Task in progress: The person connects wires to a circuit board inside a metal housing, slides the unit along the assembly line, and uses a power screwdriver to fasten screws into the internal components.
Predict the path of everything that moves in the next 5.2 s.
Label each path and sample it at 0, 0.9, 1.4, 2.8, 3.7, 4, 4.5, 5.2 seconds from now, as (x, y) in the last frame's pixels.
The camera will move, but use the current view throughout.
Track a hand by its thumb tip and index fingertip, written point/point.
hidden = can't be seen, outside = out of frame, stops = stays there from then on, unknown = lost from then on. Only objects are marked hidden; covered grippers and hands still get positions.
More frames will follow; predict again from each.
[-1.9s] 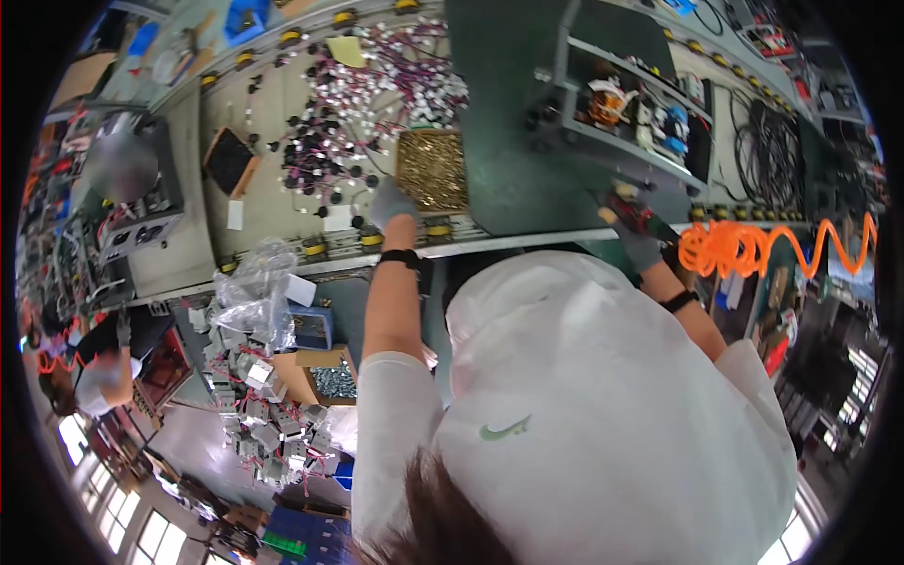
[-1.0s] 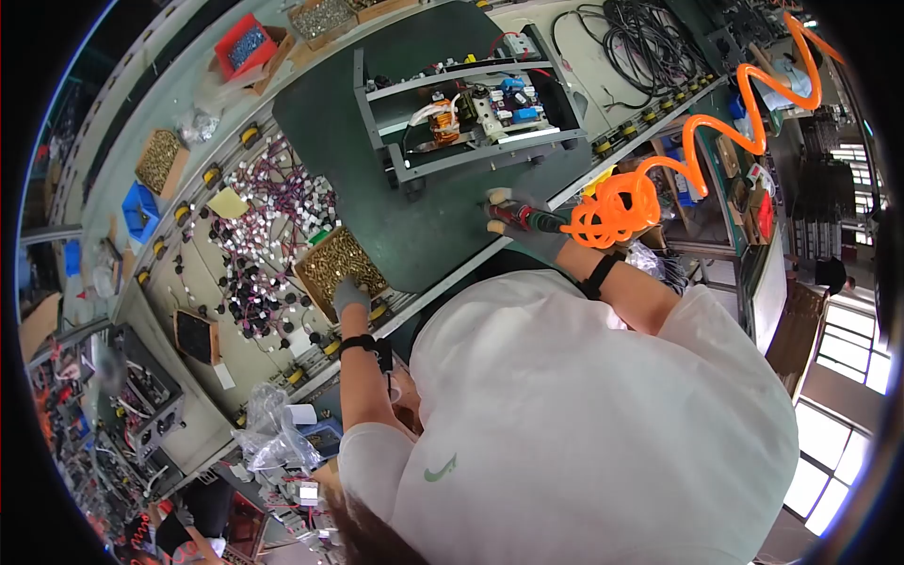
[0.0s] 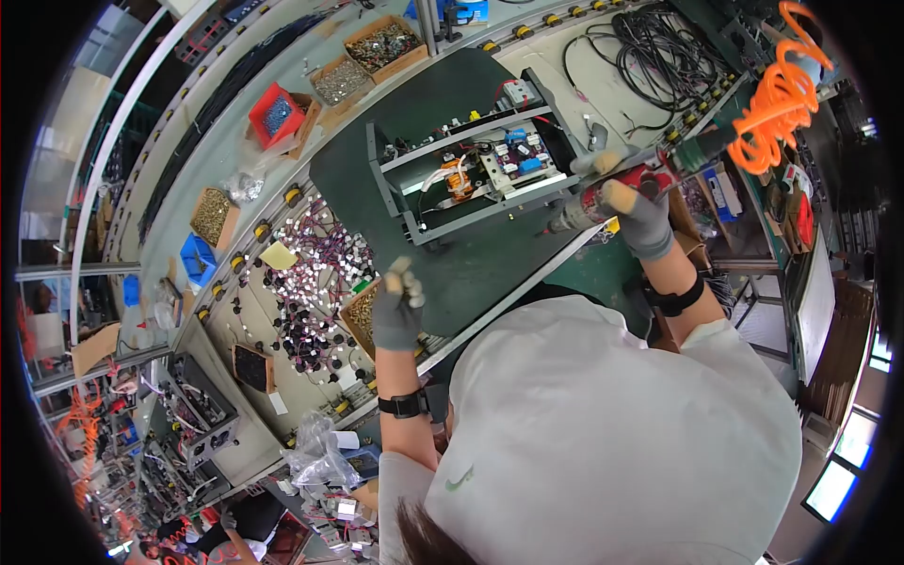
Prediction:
red pneumatic screwdriver: (619, 195) (590, 117) (578, 108) (568, 103) (539, 106) (539, 112) (531, 123) (515, 134)
left hand: (386, 276)/(404, 264) (488, 200)/(502, 197) (478, 195)/(495, 189) (485, 187)/(495, 178) (481, 183)/(487, 172) (485, 181)/(480, 174) (472, 189)/(471, 187) (473, 194)/(470, 190)
right hand: (610, 193)/(601, 163) (603, 93)/(590, 81) (580, 95)/(565, 82) (562, 82)/(556, 76) (522, 96)/(519, 89) (514, 117)/(517, 101) (501, 142)/(501, 124) (484, 149)/(486, 130)

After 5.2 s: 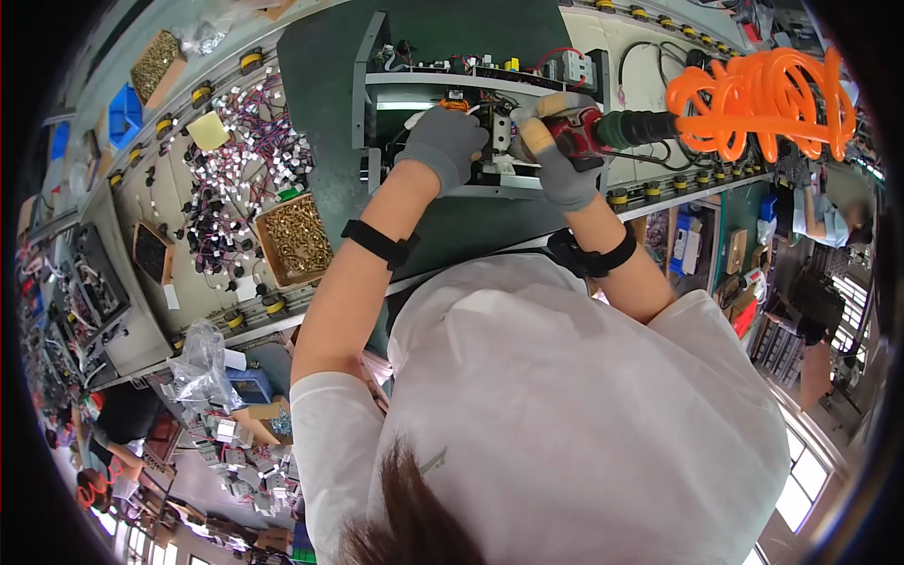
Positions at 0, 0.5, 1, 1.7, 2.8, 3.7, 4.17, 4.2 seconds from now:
red pneumatic screwdriver: (575, 136) (574, 149) (685, 181) (713, 207) (708, 195) (659, 142) stops
left hand: (468, 154)/(466, 148) (465, 152)/(468, 149) (499, 151)/(497, 149) (545, 159)/(558, 170) (539, 127)/(527, 139) (501, 130)/(506, 136) (517, 133)/(514, 130) (520, 131)/(517, 124)
right hand: (525, 127)/(543, 109) (521, 138)/(536, 120) (672, 156)/(685, 141) (721, 197)/(730, 176) (720, 179)/(722, 164) (661, 124)/(660, 115) (651, 126)/(661, 116) (652, 129)/(663, 118)

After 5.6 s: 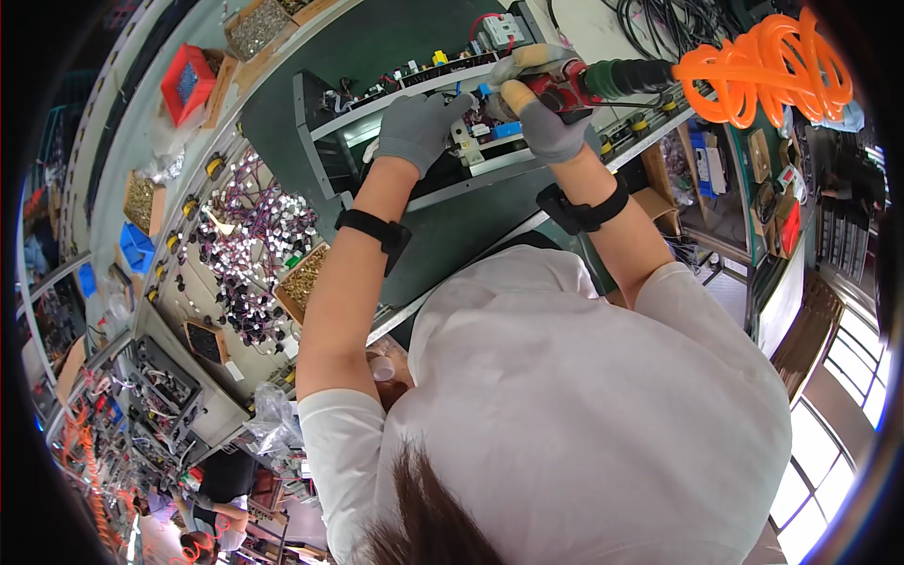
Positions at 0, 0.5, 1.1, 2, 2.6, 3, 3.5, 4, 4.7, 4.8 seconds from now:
red pneumatic screwdriver: (554, 89) (528, 69) (513, 74) (669, 160) (699, 235) (700, 227) (712, 181) (693, 121) (682, 62) (670, 63)
left hand: (440, 125)/(463, 102) (442, 114)/(465, 90) (445, 118)/(461, 103) (482, 156)/(497, 156) (509, 159)/(520, 175) (522, 165)/(527, 181) (544, 143)/(547, 158) (541, 118)/(541, 130) (525, 91)/(531, 95) (525, 90)/(528, 97)
right hand: (508, 88)/(518, 59) (483, 74)/(493, 52) (472, 78)/(477, 61) (686, 143)/(693, 109) (701, 228)/(723, 198) (706, 218)/(724, 193) (729, 172)/(732, 142) (703, 111)/(700, 85) (671, 45)/(675, 32) (658, 41)/(661, 31)

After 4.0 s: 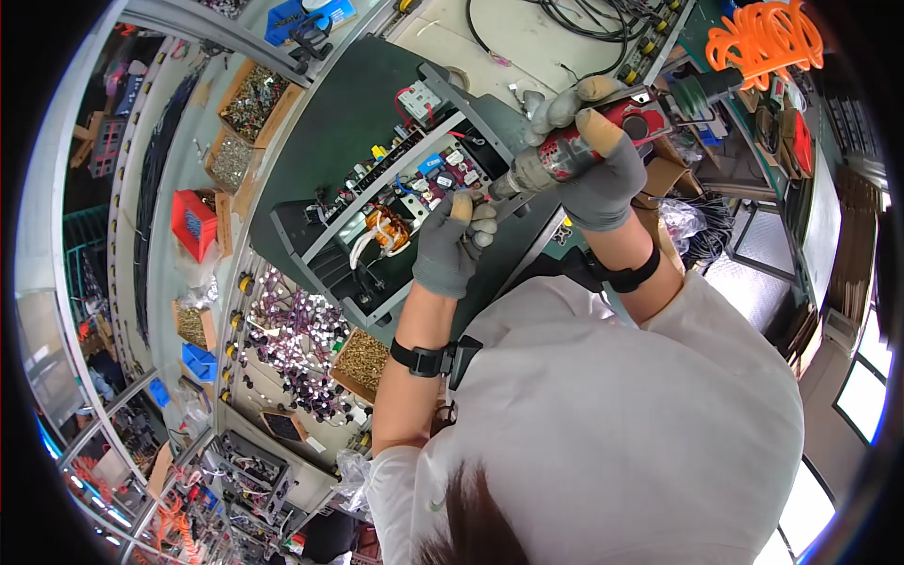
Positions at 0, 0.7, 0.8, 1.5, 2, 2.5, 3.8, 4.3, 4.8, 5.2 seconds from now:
red pneumatic screwdriver: (589, 141) (565, 67) (557, 72) (524, 118) (509, 125) (490, 130) (461, 75) (454, 57) (566, 208) (527, 212)
gray metal housing with circuit boards: (395, 198) (395, 198) (395, 198) (395, 198) (395, 198) (395, 198) (414, 204) (405, 200) (387, 209) (390, 221)
left hand: (462, 191)/(475, 195) (460, 150)/(468, 152) (460, 150)/(465, 156) (434, 165)/(441, 149) (439, 156)/(438, 142) (446, 128)/(448, 99) (322, 259)/(317, 264) (317, 267)/(316, 271) (303, 260)/(289, 243) (315, 295)/(298, 300)
right hand: (595, 124)/(585, 91) (544, 55)/(545, 34) (533, 57)/(535, 40) (488, 116)/(495, 90) (466, 136)/(467, 109) (450, 136)/(453, 112) (448, 104)/(465, 88) (444, 88)/(433, 62) (534, 227)/(538, 178) (495, 232)/(502, 200)

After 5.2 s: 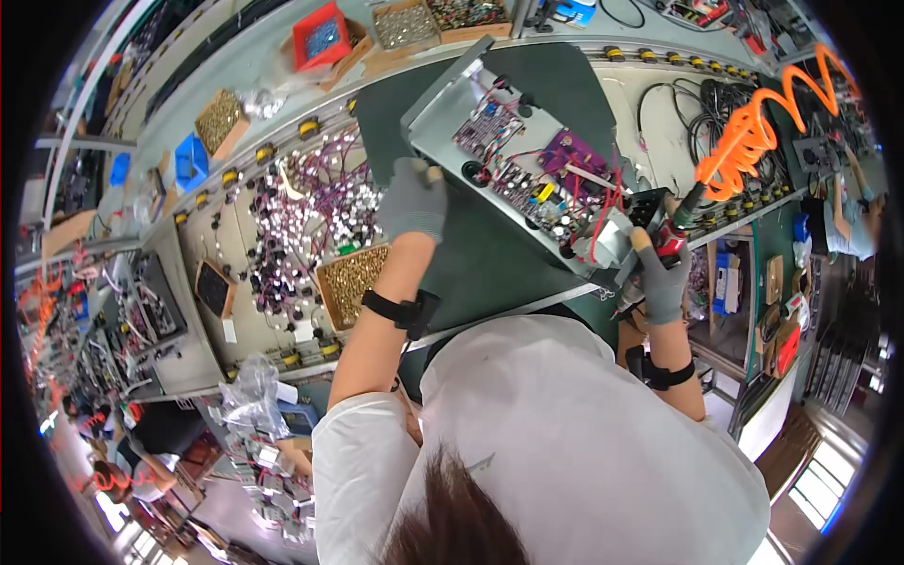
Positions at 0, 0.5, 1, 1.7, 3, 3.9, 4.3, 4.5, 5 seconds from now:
red pneumatic screwdriver: (667, 240) (668, 237) (670, 241) (671, 244) (674, 240) (680, 240) (748, 211) (779, 204) (662, 258)
gray metal housing with circuit boards: (534, 177) (530, 175) (542, 169) (518, 148) (495, 172) (559, 163) (661, 146) (701, 142) (763, 160)
dark green work pallet: (492, 191) (492, 191) (492, 191) (492, 191) (492, 191) (492, 191) (580, 163) (625, 150) (728, 162)
left hand: (432, 174)/(404, 166) (493, 148)/(477, 153) (482, 149)/(473, 159) (507, 183)/(478, 165) (506, 209)/(494, 171) (492, 186)/(481, 198) (605, 180)/(600, 179) (587, 214)/(593, 204) (402, 293)/(404, 285)
right hand: (638, 237)/(652, 222) (639, 236)/(653, 222) (637, 240)/(650, 231) (643, 240)/(659, 221) (653, 233)/(641, 227) (650, 232)/(673, 213) (732, 199)/(738, 194) (767, 195)/(775, 202) (642, 256)/(651, 245)

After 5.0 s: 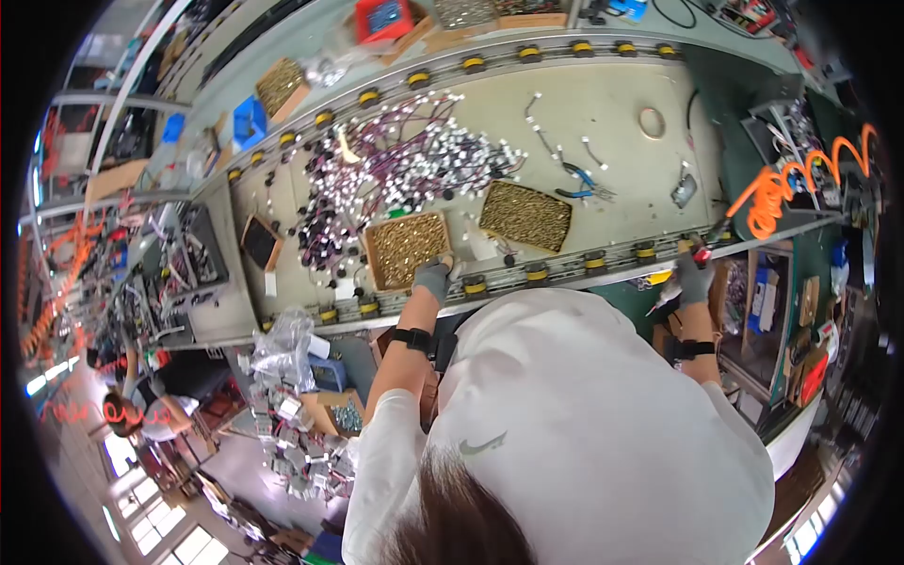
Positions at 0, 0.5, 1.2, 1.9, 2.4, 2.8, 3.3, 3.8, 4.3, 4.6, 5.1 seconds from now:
red pneumatic screwdriver: (701, 253) (611, 266) (597, 283) (601, 282) (667, 301) (674, 307) (658, 291) (642, 293) stops
gray metal housing with circuit boards: (169, 254) (169, 254) (169, 254) (307, 187) (514, 124) (607, 110) (607, 110) (607, 110) (601, 101) (586, 104) (585, 105)
beige work pallet: (212, 271) (212, 271) (246, 267) (358, 213) (483, 189) (525, 179) stops
left hand: (446, 259)/(449, 252) (406, 268)/(396, 260) (289, 295)/(276, 295) (445, 287)/(446, 266) (462, 274)/(465, 243) (476, 262)/(478, 229) (485, 255)/(482, 231) (564, 191)/(556, 173) (603, 182)/(586, 161) (577, 172)/(575, 151) (568, 161)/(581, 176)
right hand: (681, 248)/(690, 239) (588, 279)/(595, 255) (570, 294)/(586, 272) (573, 292)/(591, 279) (644, 300)/(661, 296) (657, 302)/(672, 299) (641, 293)/(654, 282) (625, 303)/(628, 306) (648, 147)/(649, 130) (615, 131)/(615, 123) (614, 135)/(609, 127)

